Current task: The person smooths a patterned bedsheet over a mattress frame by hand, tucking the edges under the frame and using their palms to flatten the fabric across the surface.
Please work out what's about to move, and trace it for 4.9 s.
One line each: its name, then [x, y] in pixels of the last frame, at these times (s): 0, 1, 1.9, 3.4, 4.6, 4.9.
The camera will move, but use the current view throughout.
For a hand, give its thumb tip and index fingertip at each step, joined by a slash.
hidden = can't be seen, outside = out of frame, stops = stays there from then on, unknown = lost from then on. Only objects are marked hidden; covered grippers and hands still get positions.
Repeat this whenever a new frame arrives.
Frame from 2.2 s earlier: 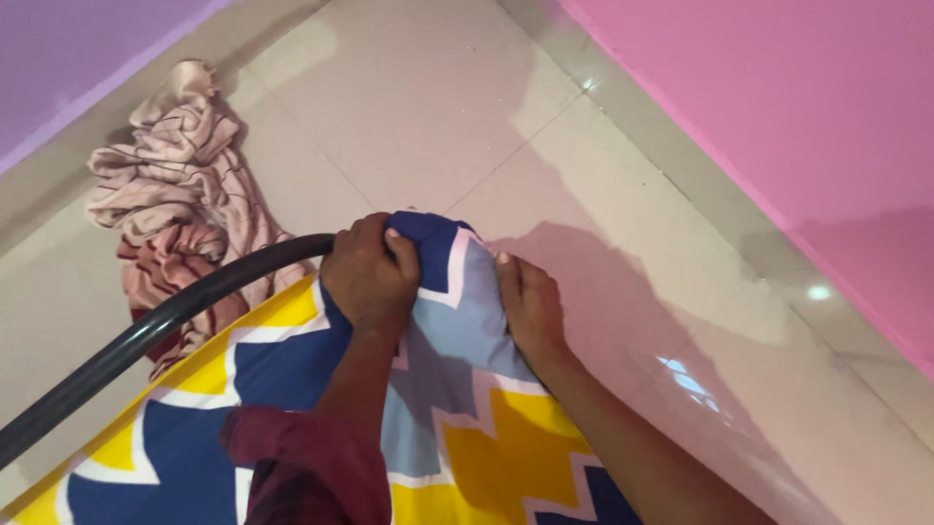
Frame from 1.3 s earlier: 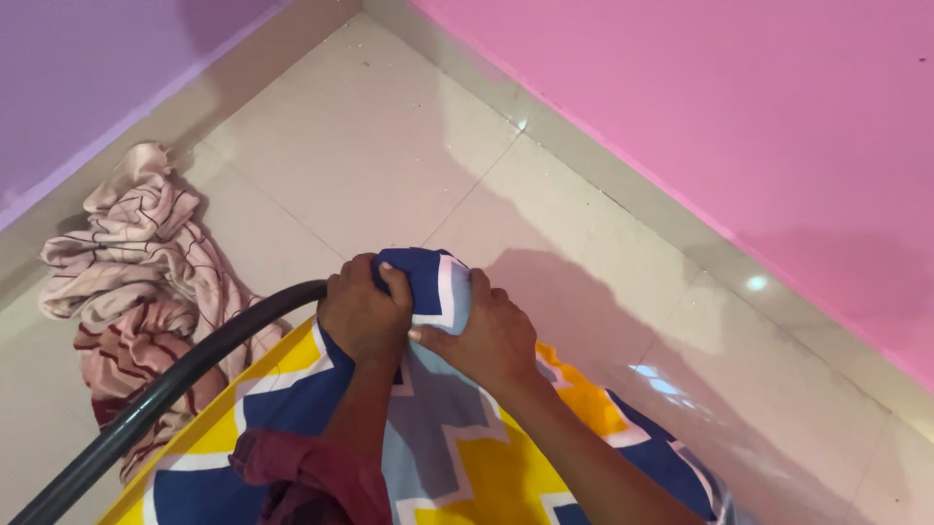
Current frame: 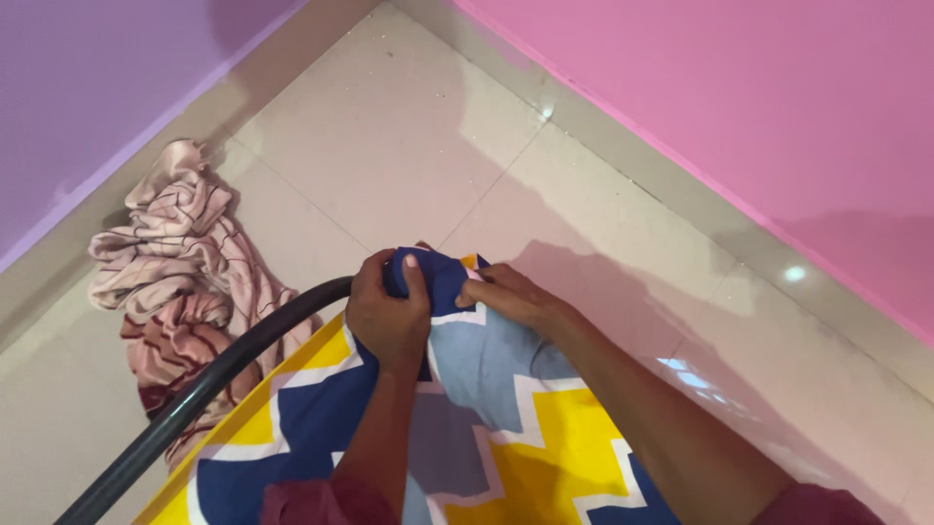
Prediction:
left hand: [409, 257]/[392, 253] [396, 265]/[396, 253] [401, 267]/[393, 254] [461, 262]/[405, 251] [446, 247]/[418, 254] [441, 244]/[414, 261]
right hand: [463, 300]/[464, 302] [430, 236]/[425, 253] [481, 238]/[488, 277] [475, 288]/[488, 302] [467, 254]/[465, 282] [458, 258]/[484, 265]

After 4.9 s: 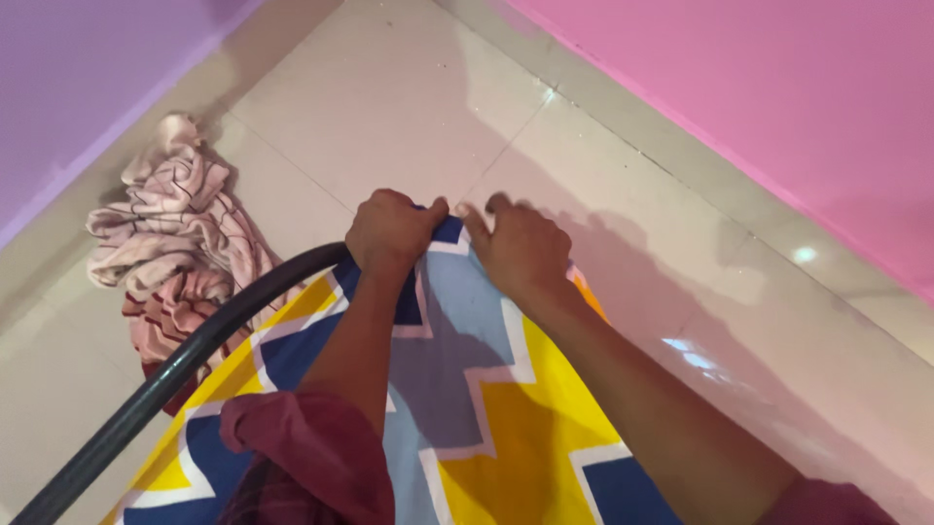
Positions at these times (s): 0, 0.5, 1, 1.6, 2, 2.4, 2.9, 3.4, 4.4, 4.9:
zigzag patterned bedsheet: [430, 394] [423, 391] [430, 413] [456, 441] [471, 452] [492, 455] [497, 446] [490, 438] [488, 433] [482, 436]
left hand: [445, 205]/[416, 224] [441, 190]/[416, 209] [476, 243]/[472, 229] [488, 239]/[475, 216] [509, 288]/[501, 260] [520, 324]/[502, 282] [521, 323]/[503, 276] [517, 324]/[498, 277] stops
right hand: [462, 218]/[490, 228] [449, 262]/[475, 218] [479, 250]/[481, 222] [502, 305]/[508, 253] [525, 314]/[540, 269] [529, 316]/[544, 272] [570, 295]/[582, 277] [543, 306]/[556, 318] [565, 297]/[566, 314] [555, 293]/[533, 301]

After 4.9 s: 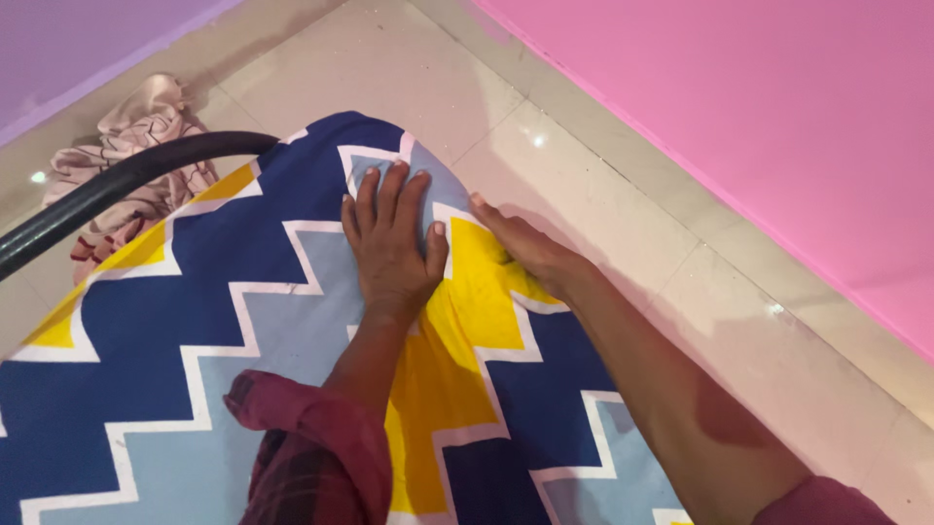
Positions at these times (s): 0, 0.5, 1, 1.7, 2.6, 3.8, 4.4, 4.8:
zigzag patterned bedsheet: [401, 350] [405, 344] [407, 347] [405, 339] [378, 334] [390, 349] [383, 343] [380, 338]
left hand: [438, 227]/[421, 178] [436, 225]/[419, 177] [426, 229]/[416, 180] [440, 218]/[430, 180] [448, 206]/[422, 144] [487, 200]/[465, 157] [523, 280]/[523, 242] [519, 282]/[525, 241]
right hand: [479, 199]/[468, 232] [468, 200]/[491, 225] [486, 175]/[462, 227] [453, 212]/[471, 188] [426, 221]/[464, 180] [514, 284]/[550, 253] [533, 281]/[549, 255] [635, 324]/[638, 327]

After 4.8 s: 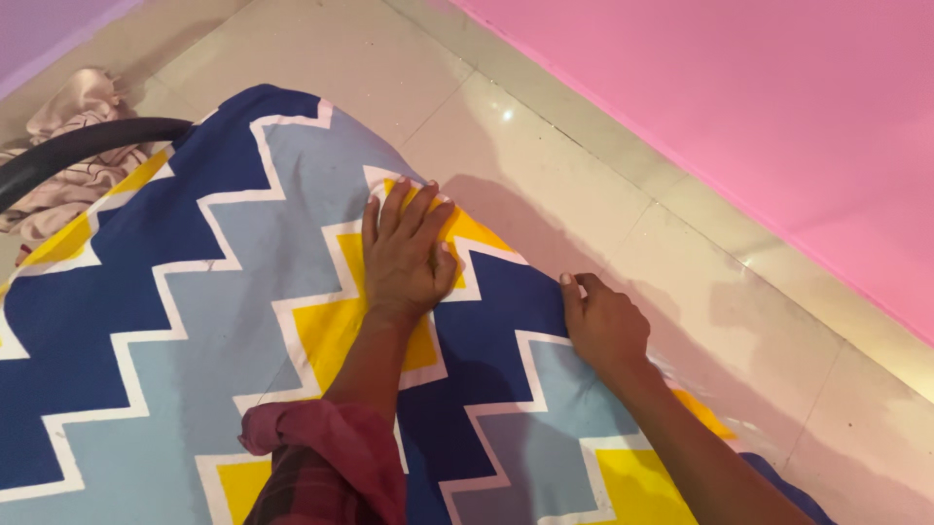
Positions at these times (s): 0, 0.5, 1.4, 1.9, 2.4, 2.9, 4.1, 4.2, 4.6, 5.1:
left hand: [445, 245]/[449, 206] [443, 247]/[445, 205] [441, 243]/[443, 200] [441, 244]/[443, 201] [442, 241]/[443, 199] [442, 244]/[441, 200] [432, 247]/[426, 195] [430, 247]/[423, 195] [449, 223]/[444, 201] [434, 219]/[442, 191]
right hand: [564, 277]/[572, 282] [491, 278]/[508, 273] [485, 236]/[493, 268] [501, 242]/[512, 268] [470, 236]/[460, 269] [474, 213]/[489, 242] [440, 181]/[428, 215] [439, 179]/[430, 202] [447, 222]/[462, 213] [465, 203]/[476, 227]

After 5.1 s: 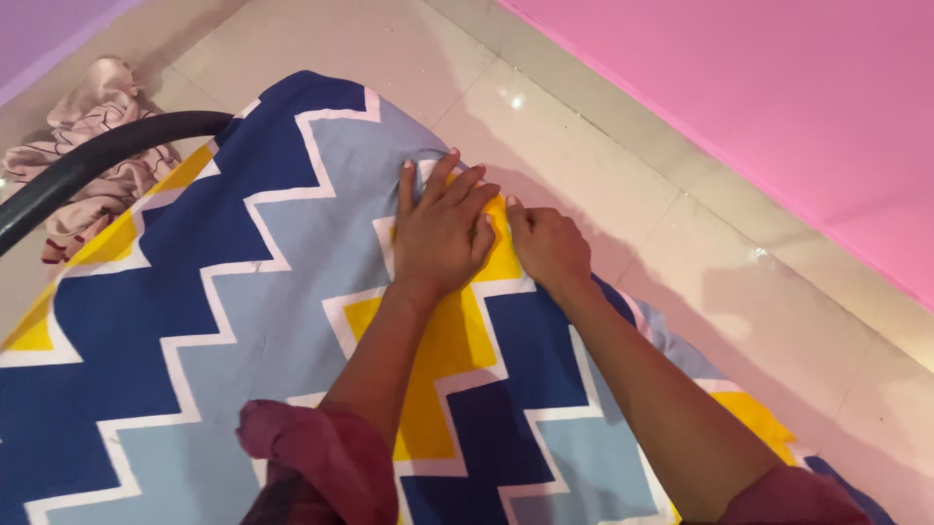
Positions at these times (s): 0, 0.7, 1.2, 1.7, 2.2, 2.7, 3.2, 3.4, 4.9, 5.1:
zigzag patterned bedsheet: [365, 314] [362, 308] [366, 304] [369, 300] [390, 309] [400, 318] [402, 316] [404, 318] [397, 322] [402, 326]
left hand: [485, 219]/[492, 189] [485, 216]/[490, 184] [480, 207]/[485, 175] [483, 208]/[487, 173] [481, 215]/[484, 178] [482, 214]/[489, 177] [484, 219]/[492, 181] [482, 217]/[488, 180] [498, 225]/[503, 188] [559, 283]/[550, 240]
right hand: [512, 201]/[519, 224] [516, 205]/[523, 227] [511, 205]/[517, 229] [511, 201]/[518, 229] [492, 250]/[529, 208] [615, 270]/[625, 253] [592, 288]/[615, 286] [584, 272]/[616, 249] [593, 280]/[606, 281] [596, 278]/[608, 279]

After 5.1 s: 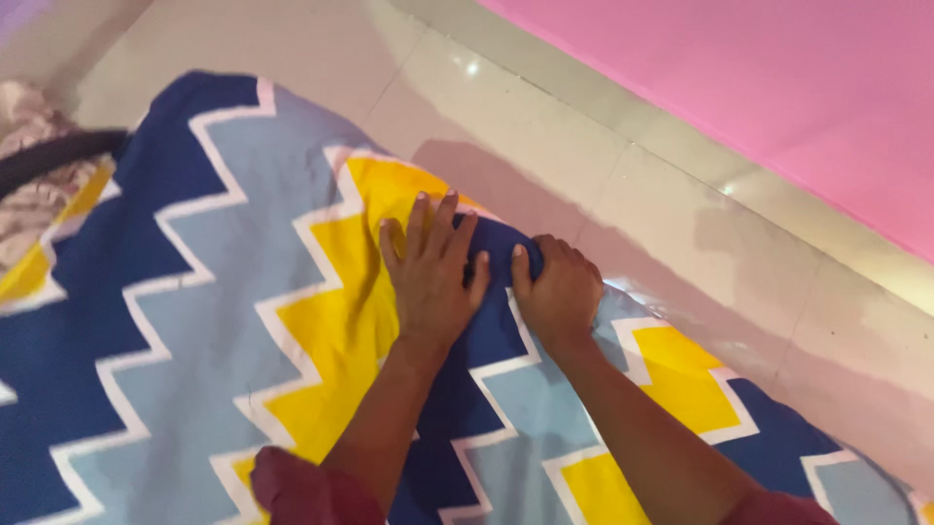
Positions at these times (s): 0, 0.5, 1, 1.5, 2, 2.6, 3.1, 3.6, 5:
zigzag patterned bedsheet: [336, 321] [361, 339] [370, 334] [370, 339] [363, 339] [364, 338] [367, 342] stops
right hand: [520, 249]/[534, 247] [504, 250]/[529, 247] [512, 233]/[497, 254] [543, 208]/[519, 242] [535, 221]/[516, 250] [506, 216]/[501, 247] [512, 198]/[481, 262] [550, 230]/[542, 252] [559, 263]/[541, 261]

